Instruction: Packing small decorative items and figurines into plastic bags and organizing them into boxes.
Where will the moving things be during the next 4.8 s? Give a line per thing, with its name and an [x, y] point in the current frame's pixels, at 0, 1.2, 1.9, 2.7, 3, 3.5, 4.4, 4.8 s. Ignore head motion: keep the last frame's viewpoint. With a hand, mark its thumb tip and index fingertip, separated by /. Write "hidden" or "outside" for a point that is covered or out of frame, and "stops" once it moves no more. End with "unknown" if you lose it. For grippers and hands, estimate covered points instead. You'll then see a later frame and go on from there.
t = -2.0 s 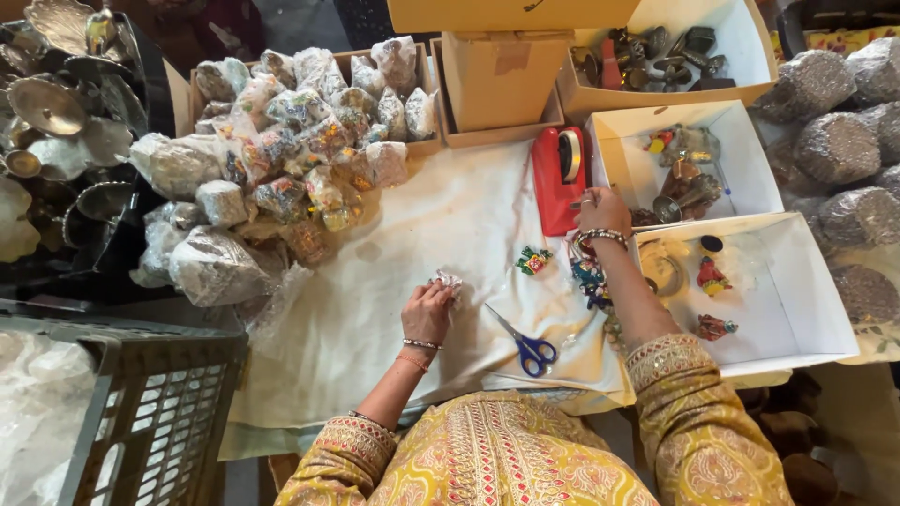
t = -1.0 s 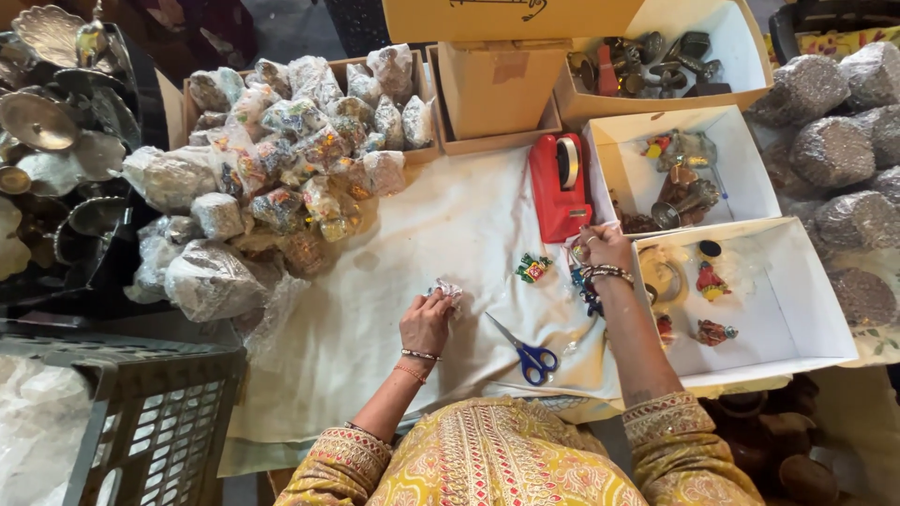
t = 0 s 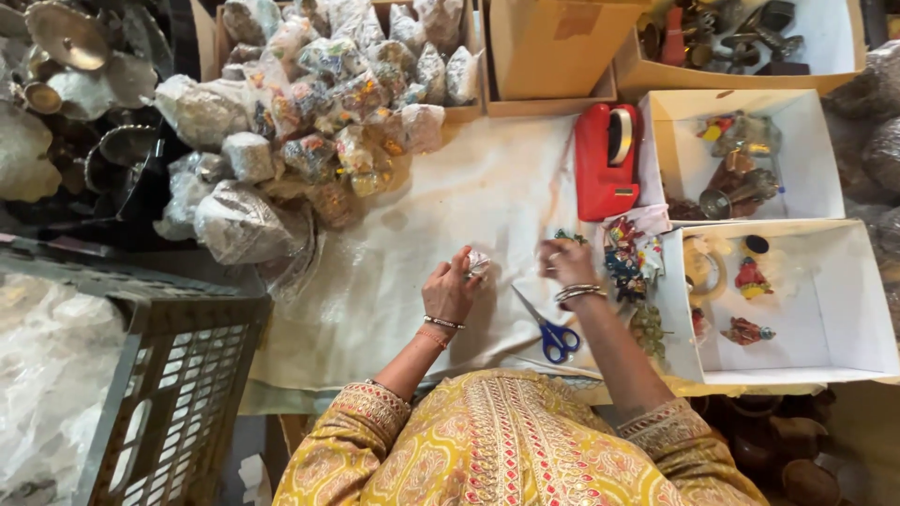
left hand: [476, 278]/[467, 246] [473, 281]/[465, 263] [475, 281]/[468, 266] [474, 286]/[468, 271] [474, 285]/[466, 271] [470, 280]/[464, 271] [475, 297]/[466, 274] [479, 288]/[469, 279]
right hand: [544, 248]/[541, 245] [473, 267]/[480, 277] [479, 277]/[490, 279] [483, 279]/[487, 273] [487, 282]/[486, 271] [492, 297]/[477, 274] [483, 279]/[475, 267] [476, 269]/[480, 266]

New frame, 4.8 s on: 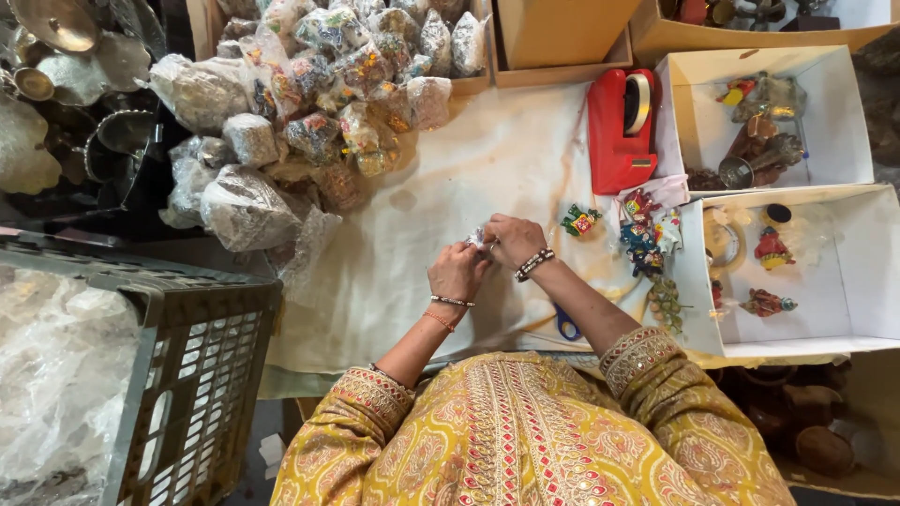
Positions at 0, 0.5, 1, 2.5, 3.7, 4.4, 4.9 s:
right hand: [484, 245]/[489, 242] [504, 240]/[503, 234] [493, 258]/[491, 237] [492, 254]/[487, 243] [648, 157]/[658, 152] [652, 154]/[660, 157] [633, 186]/[633, 193]

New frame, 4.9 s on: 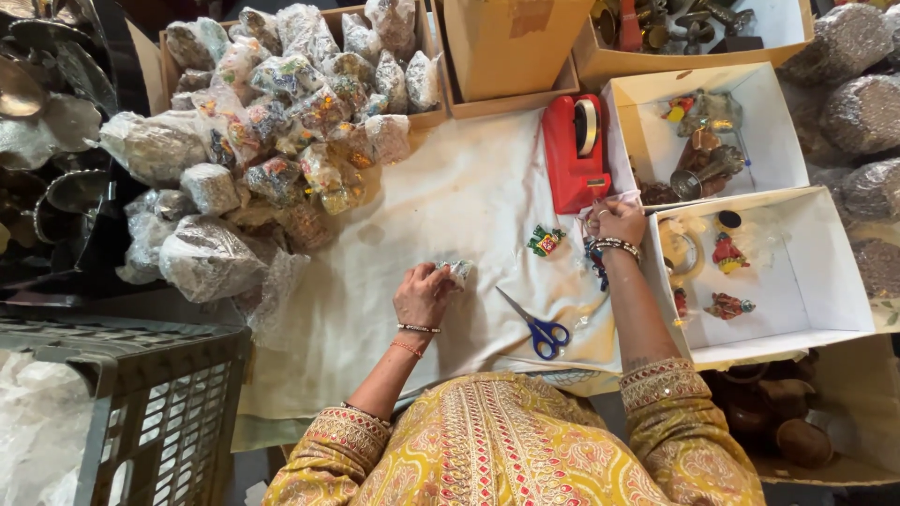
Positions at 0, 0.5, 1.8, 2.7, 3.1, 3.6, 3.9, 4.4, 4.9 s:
small bubble-wrapped figurine: [458, 271] [454, 274] [453, 271] [455, 273] [453, 275] [400, 256] [377, 233] [253, 140] [231, 145]
left hand: [452, 285]/[448, 272] [451, 286]/[447, 271] [446, 283]/[444, 269] [449, 288]/[444, 271] [452, 292]/[439, 268] [387, 258]/[401, 259] [365, 242]/[373, 242] [281, 159]/[259, 147] [394, 286]/[395, 275]
right hand: [595, 201]/[596, 208] [610, 215]/[611, 215] [452, 272]/[459, 286] [458, 280]/[472, 286] [471, 286]/[479, 299] [479, 279]/[484, 295] stops

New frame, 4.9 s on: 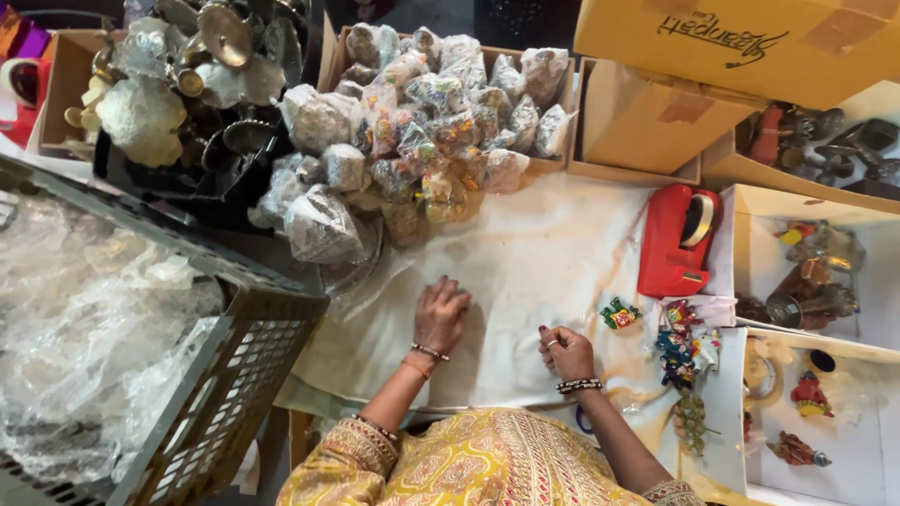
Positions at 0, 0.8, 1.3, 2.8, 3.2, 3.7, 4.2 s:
clear bubble wrap sheet: [385, 287] [376, 316] [365, 293] [480, 362] [475, 347] [497, 347] [503, 336]
left hand: [463, 308]/[467, 299] [435, 320]/[433, 310] [391, 306]/[387, 288] [477, 324]/[465, 311] [457, 302]/[452, 288] [499, 357]/[497, 309] [498, 360]/[497, 307]
right hand: [542, 328]/[543, 345] [537, 331]/[540, 348] [537, 333]/[539, 351] [496, 379]/[501, 329] [498, 372]/[500, 330] [496, 380]/[507, 324] [526, 369]/[540, 337]

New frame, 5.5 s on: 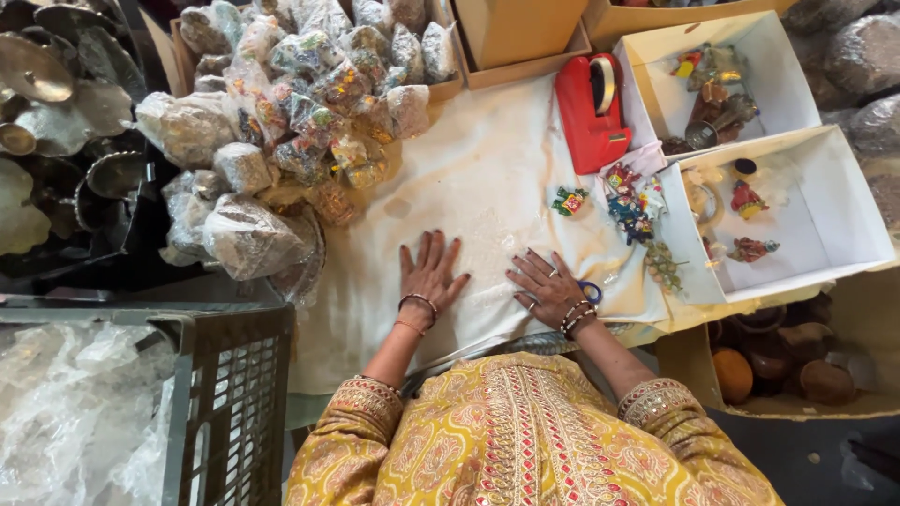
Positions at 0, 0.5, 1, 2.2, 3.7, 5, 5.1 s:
left hand: [466, 276]/[454, 238] [496, 315]/[490, 267] [484, 286]/[493, 267] [477, 273]/[479, 241] [473, 280]/[475, 273] [465, 247]/[483, 242] [455, 255]/[473, 248]
right hand: [518, 297]/[508, 271] [519, 297]/[511, 272] [522, 291]/[526, 256] [495, 305]/[491, 277] [513, 285]/[517, 262] [530, 270]/[527, 258] [512, 274]/[505, 263]

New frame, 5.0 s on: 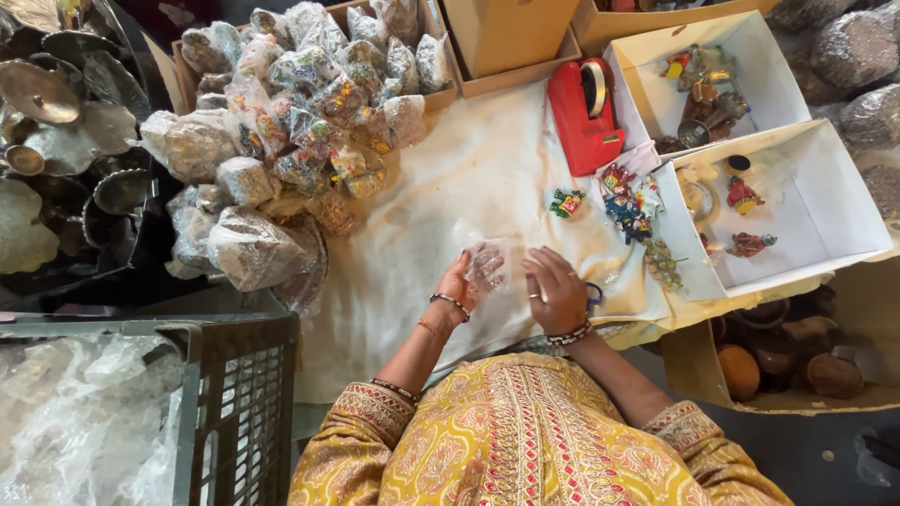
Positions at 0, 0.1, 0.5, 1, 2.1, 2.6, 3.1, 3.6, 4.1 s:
clear bubble wrap sheet: [492, 270] [475, 260] [456, 268] [478, 263] [489, 269] [498, 255] stops
white and orange painted figurine: [648, 195] [648, 195] [648, 195] [648, 195] [648, 195] [648, 195] [646, 192] [586, 203] [490, 256]
left hand: [467, 250]/[486, 245] [458, 259]/[476, 251] [419, 266]/[433, 263] [476, 289]/[470, 256] [491, 300]/[488, 258] [496, 299]/[487, 255] [496, 297]/[486, 254] [494, 299]/[484, 256] [494, 302]/[466, 246]
right hand: [534, 270]/[529, 259] [515, 275]/[508, 264] [490, 310]/[482, 293] [506, 274]/[516, 246] [486, 291]/[484, 277] [540, 273]/[540, 266] [646, 201]/[651, 194] [596, 212]/[601, 207] [507, 270]/[505, 265]

